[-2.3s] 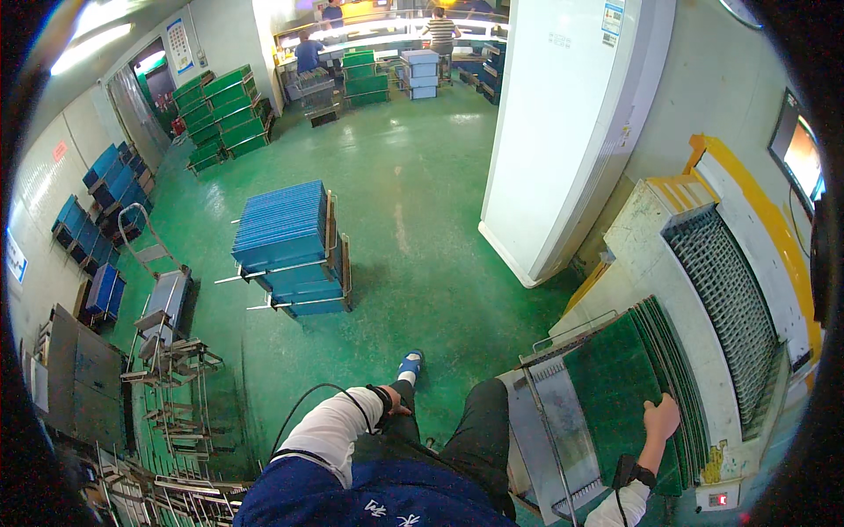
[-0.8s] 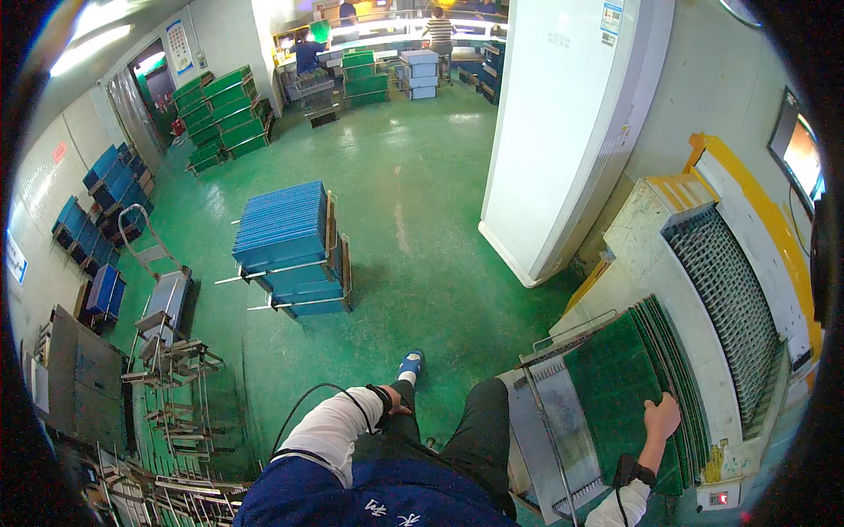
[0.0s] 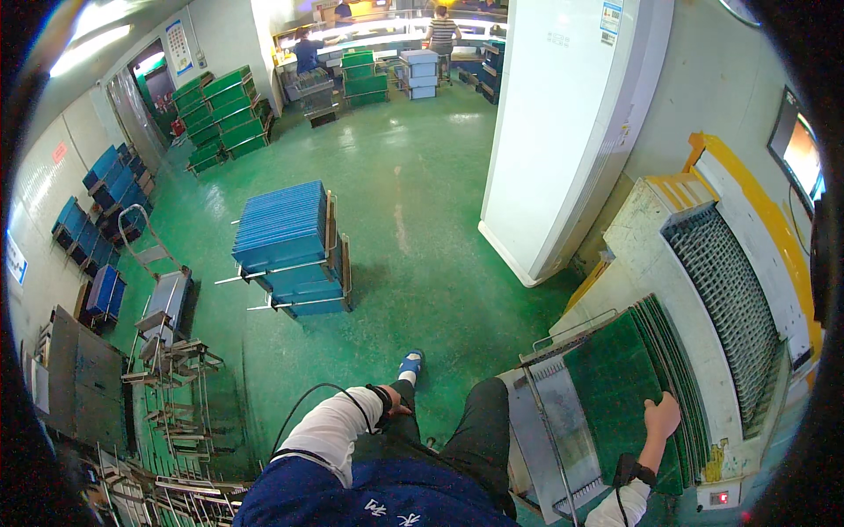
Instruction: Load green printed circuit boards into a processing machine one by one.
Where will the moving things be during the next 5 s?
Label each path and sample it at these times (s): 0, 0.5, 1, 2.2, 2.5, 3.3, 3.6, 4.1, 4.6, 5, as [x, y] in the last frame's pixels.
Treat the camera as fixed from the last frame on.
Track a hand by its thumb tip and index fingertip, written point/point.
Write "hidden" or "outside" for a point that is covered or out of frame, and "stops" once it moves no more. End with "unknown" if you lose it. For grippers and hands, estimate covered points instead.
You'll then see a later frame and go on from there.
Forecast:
green printed circuit board: [621, 391] [622, 392] [622, 392] [620, 390] [620, 392] [621, 393] [626, 399] [705, 364] [756, 313] [736, 309]
left hand: [412, 416]/[398, 403] [407, 418]/[394, 403] [399, 415]/[397, 402] [404, 419]/[396, 401] [389, 421]/[400, 404] [408, 419]/[398, 401] [403, 415]/[401, 408] [411, 407]/[393, 407] [386, 420]/[403, 402] [383, 414]/[400, 405]
right hand: [650, 405]/[665, 398] [649, 407]/[667, 397] [650, 407]/[668, 397] [650, 406]/[667, 396] [649, 405]/[667, 395] [651, 406]/[666, 398] [649, 407]/[661, 402] [738, 393]/[750, 382] [752, 377]/[751, 375] [733, 351]/[728, 350]

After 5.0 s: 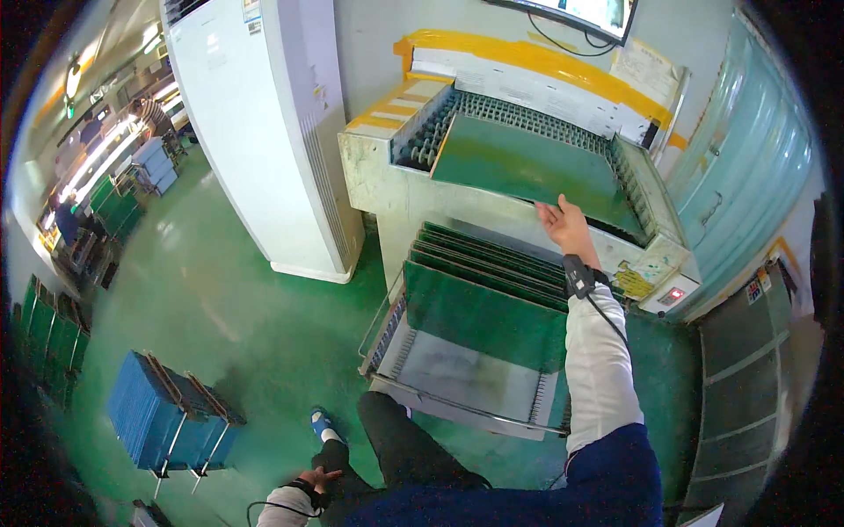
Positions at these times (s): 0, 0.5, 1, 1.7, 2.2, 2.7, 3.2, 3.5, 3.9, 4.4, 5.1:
green printed circuit board: [530, 165] [530, 153] [527, 143] stops
right hand: [563, 195]/[557, 198] [534, 199]/[542, 192] [530, 179]/[542, 170] [553, 210]/[562, 202] [532, 324]/[540, 297] [521, 315]/[529, 306] stops

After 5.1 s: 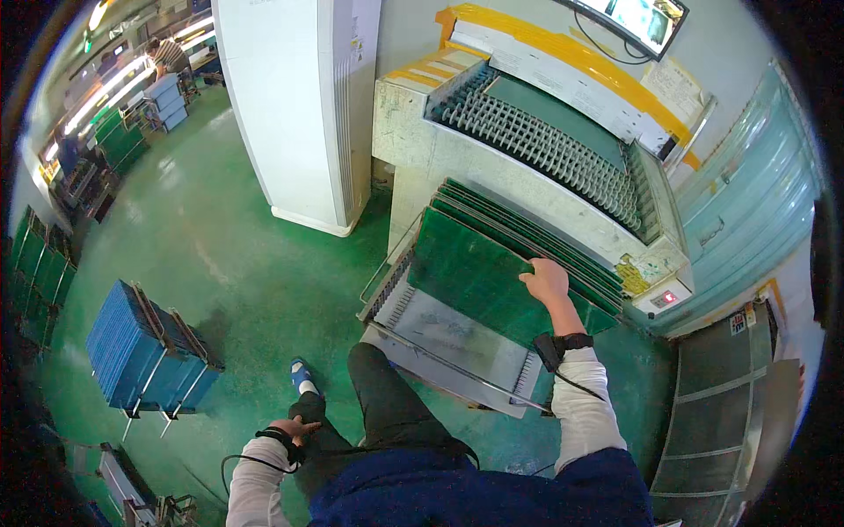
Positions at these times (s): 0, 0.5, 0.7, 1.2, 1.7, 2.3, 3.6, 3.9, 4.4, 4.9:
left hand: [314, 442]/[314, 426] [300, 446]/[316, 422] [295, 451]/[319, 427] [295, 451]/[320, 427] [296, 450]/[321, 427] [298, 450]/[309, 425] [310, 441]/[301, 427] [313, 439]/[305, 425] [311, 439]/[302, 425] [294, 449]/[319, 427]

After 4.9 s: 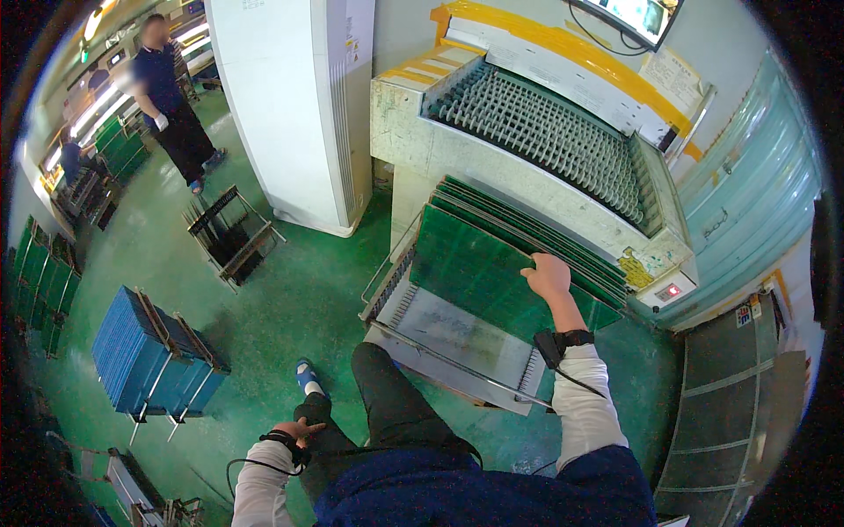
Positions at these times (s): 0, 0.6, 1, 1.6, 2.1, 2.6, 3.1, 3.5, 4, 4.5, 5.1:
green printed circuit board: [493, 270] [498, 272] [488, 281] [564, 172] [561, 133] [551, 120] [549, 110] stops
left hand: [301, 449]/[325, 427] [298, 450]/[327, 427] [315, 446]/[321, 423] [315, 444]/[322, 422] [310, 441]/[308, 425] [308, 444]/[327, 423] [317, 443]/[325, 424] [312, 440]/[328, 422] [307, 445]/[325, 423] [306, 447]/[321, 426] [315, 429]/[305, 425]
right hand: [525, 273]/[535, 261] [527, 274]/[539, 269] [529, 275]/[539, 268] [658, 200]/[650, 202] [605, 174]/[604, 174] [576, 156]/[567, 164] [562, 161]/[572, 156] [559, 160]/[571, 153] [537, 246]/[544, 225] [526, 288]/[534, 263] [523, 273]/[530, 261]

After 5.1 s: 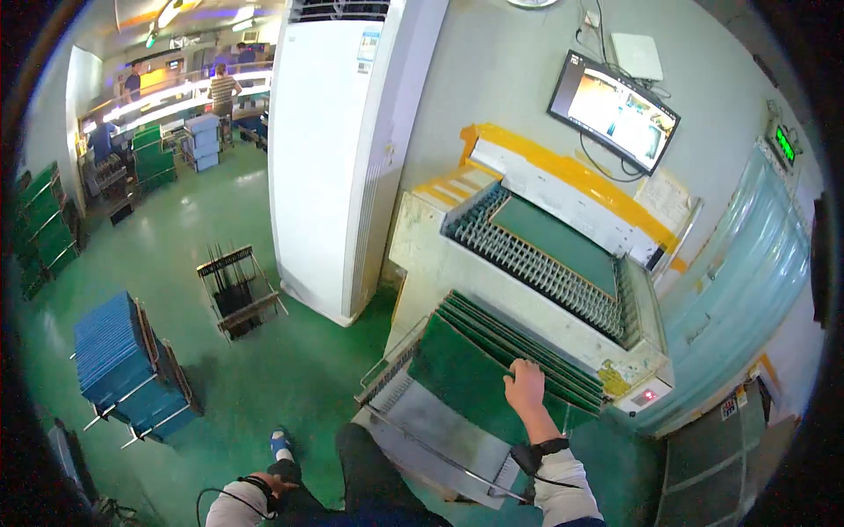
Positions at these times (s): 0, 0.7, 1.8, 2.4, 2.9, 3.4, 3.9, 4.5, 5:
green printed circuit board: [485, 379] [471, 373] [483, 372] [484, 377] [491, 356] [538, 312] [554, 284] [537, 276] [539, 274]
left hand: [283, 490]/[273, 484] [283, 495]/[275, 490] [298, 489]/[279, 493] [300, 485]/[289, 488] [300, 478]/[295, 474] [295, 489]/[297, 477] [277, 500]/[280, 484] [273, 503]/[291, 487] [284, 501]/[285, 485]
right hand: [504, 377]/[512, 367] [501, 372]/[511, 366] [507, 366]/[517, 350] [507, 368]/[513, 352] [531, 340]/[540, 327] [570, 334]/[578, 318] [586, 339]/[588, 335] [550, 320]/[543, 324] [549, 311]/[541, 313]

